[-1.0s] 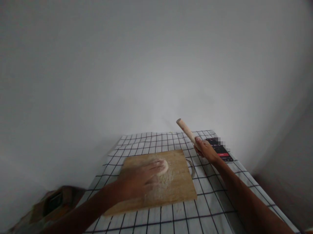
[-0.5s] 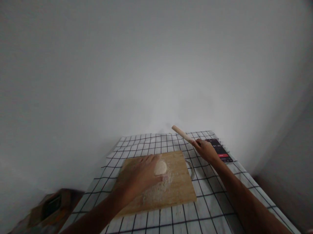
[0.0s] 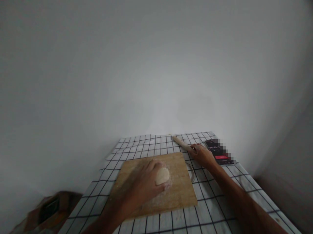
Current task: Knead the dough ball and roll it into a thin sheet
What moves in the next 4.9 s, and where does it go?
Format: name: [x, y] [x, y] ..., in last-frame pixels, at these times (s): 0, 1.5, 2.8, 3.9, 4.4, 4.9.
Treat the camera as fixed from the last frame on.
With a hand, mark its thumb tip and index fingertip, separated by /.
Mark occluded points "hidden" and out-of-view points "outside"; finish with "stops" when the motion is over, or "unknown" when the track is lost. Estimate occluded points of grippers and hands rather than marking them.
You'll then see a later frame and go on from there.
wooden rolling pin: [186, 147] [161, 179] [162, 185] [167, 178] [168, 178] [167, 181]
left hand: [168, 183]/[166, 167] [146, 173]/[153, 169] [150, 180]/[155, 168] [153, 186]/[152, 185] [154, 184]/[153, 185] [153, 197]/[155, 189]
right hand: [190, 150]/[191, 149] [171, 167]/[180, 176] [172, 174]/[179, 182] [176, 155]/[184, 163] [182, 156]/[183, 160] [179, 156]/[185, 159]

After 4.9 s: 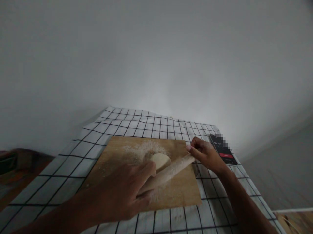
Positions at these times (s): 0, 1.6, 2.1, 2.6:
wooden rolling pin: [169, 173] [170, 157] [172, 158] [168, 158]
right hand: [188, 146]/[193, 151] [184, 136]/[181, 129] [185, 137]/[182, 141] [175, 132]/[173, 136]

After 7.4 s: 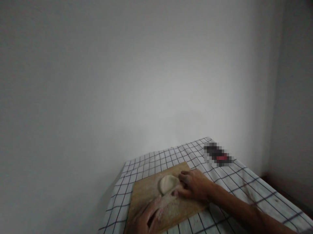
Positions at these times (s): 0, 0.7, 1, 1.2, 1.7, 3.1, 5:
wooden rolling pin: [169, 197] [167, 188] [164, 195] [165, 201] [170, 188] [173, 190] [171, 192]
left hand: [162, 211]/[162, 198] [156, 178]/[161, 170] [150, 191]/[154, 179] [149, 198]/[153, 183] [161, 168]/[163, 162] [168, 166]/[174, 163] [164, 177]/[169, 171]
right hand: [176, 192]/[182, 184] [177, 182]/[178, 182] [176, 196]/[174, 185] [179, 212]/[175, 190] [181, 195]/[177, 185] [182, 208]/[177, 194] [187, 214]/[173, 201]

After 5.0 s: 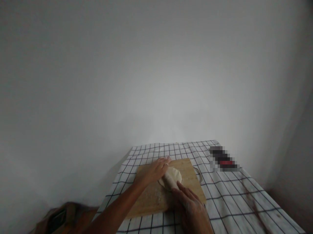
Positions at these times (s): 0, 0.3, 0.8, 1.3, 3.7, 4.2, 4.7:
wooden rolling pin: [171, 181] [167, 189] [174, 182] [183, 180] [176, 177] [175, 185] [174, 174]
left hand: [166, 167]/[171, 163] [155, 174]/[161, 165] [174, 163]/[177, 159] [185, 160]/[188, 158] unknown
right hand: [183, 203]/[172, 189] [178, 208]/[169, 207] [185, 208]/[176, 192] [196, 192]/[189, 181] [186, 161]/[185, 162] [193, 181]/[187, 173] [176, 156]/[175, 157]

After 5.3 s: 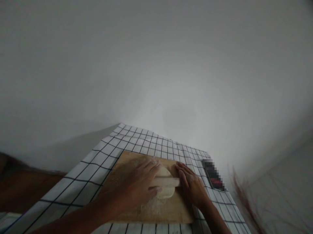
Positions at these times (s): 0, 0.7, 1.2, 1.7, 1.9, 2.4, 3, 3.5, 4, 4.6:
wooden rolling pin: [164, 182] [166, 182] [164, 171] [165, 179] [166, 184] [164, 170] [168, 179] [167, 182] [166, 181] [166, 184]
left hand: [159, 188]/[163, 168] [161, 185]/[165, 170] [154, 167]/[157, 160] [157, 169]/[162, 165] [158, 171]/[163, 165] [155, 165]/[158, 160] [157, 166]/[161, 166] [156, 166]/[162, 160] [156, 167]/[161, 161] [157, 168]/[164, 163]
right hand: [181, 173]/[175, 166] [181, 173]/[177, 168] [172, 156]/[169, 157] [182, 185]/[177, 174] [182, 202]/[180, 181] [177, 157]/[173, 157] [180, 190]/[181, 191] [185, 178]/[179, 176] [183, 183]/[177, 174] [184, 190]/[180, 177]

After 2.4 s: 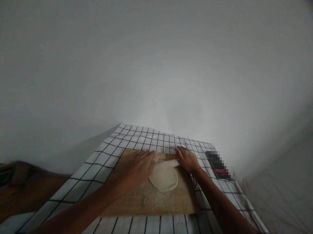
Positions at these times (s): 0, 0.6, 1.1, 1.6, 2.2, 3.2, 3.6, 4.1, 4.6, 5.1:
wooden rolling pin: [165, 164] [170, 172] [169, 175] [168, 174] [167, 178] [164, 166] [163, 163] [160, 164] [163, 160] [163, 160]
left hand: [155, 160]/[159, 155] [158, 161]/[163, 160] [157, 161]/[163, 155] [156, 162]/[162, 155] [157, 162]/[164, 157] [149, 154]/[155, 149] [148, 148]/[151, 146] [148, 152]/[154, 148] unknown
right hand: [177, 151]/[174, 151] [182, 182]/[183, 183] [186, 170]/[181, 169] [185, 176]/[178, 167] [187, 181]/[182, 170] [180, 158]/[174, 156] [182, 154]/[177, 156] [177, 163]/[173, 161] [180, 155]/[175, 156] [181, 155]/[177, 157]

